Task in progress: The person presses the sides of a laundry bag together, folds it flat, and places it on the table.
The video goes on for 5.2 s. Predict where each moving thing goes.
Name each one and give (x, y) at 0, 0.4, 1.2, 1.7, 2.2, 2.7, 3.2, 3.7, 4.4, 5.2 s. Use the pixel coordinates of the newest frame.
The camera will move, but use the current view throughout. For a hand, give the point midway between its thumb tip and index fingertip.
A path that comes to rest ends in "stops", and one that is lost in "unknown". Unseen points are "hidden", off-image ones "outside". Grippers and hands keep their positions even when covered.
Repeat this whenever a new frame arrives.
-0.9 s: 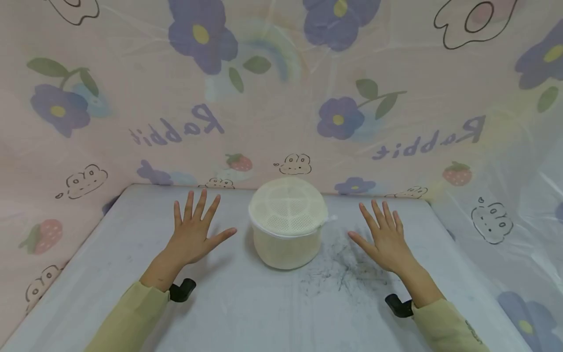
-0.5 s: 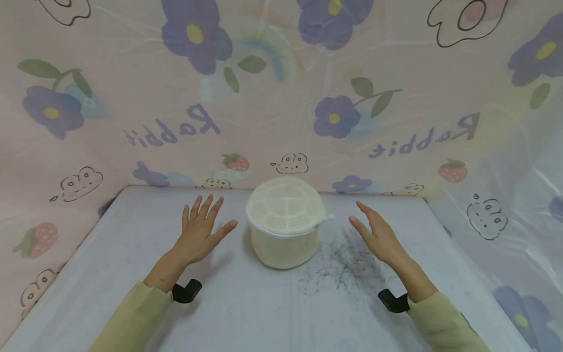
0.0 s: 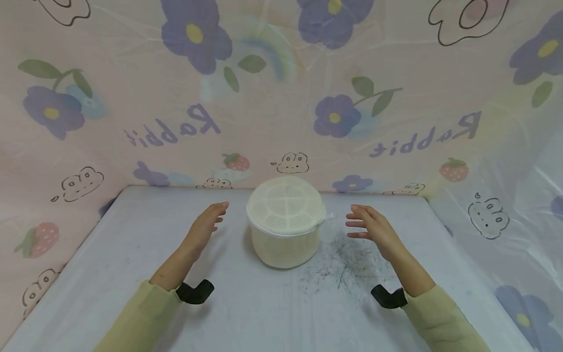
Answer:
left hand: (228, 204) (234, 204) (246, 205) (255, 206) (260, 211) (261, 211) (263, 211) (263, 211) (263, 213) (256, 213)
right hand: (354, 207) (349, 206) (334, 203) (325, 199) (319, 206) (320, 212) (318, 220) (318, 232) (313, 239) (318, 240)

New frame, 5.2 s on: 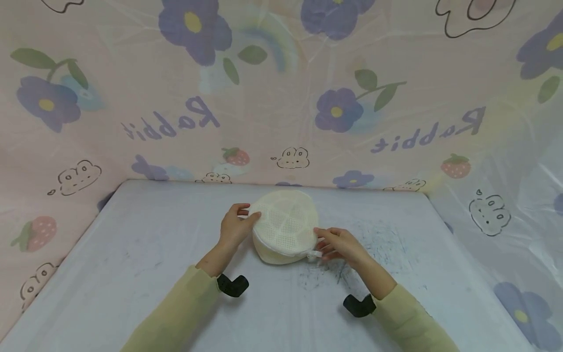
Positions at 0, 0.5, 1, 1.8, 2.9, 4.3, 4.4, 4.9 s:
left hand: (256, 209) (250, 208) (255, 208) (274, 215) unknown
right hand: (318, 236) (329, 226) (327, 220) unknown

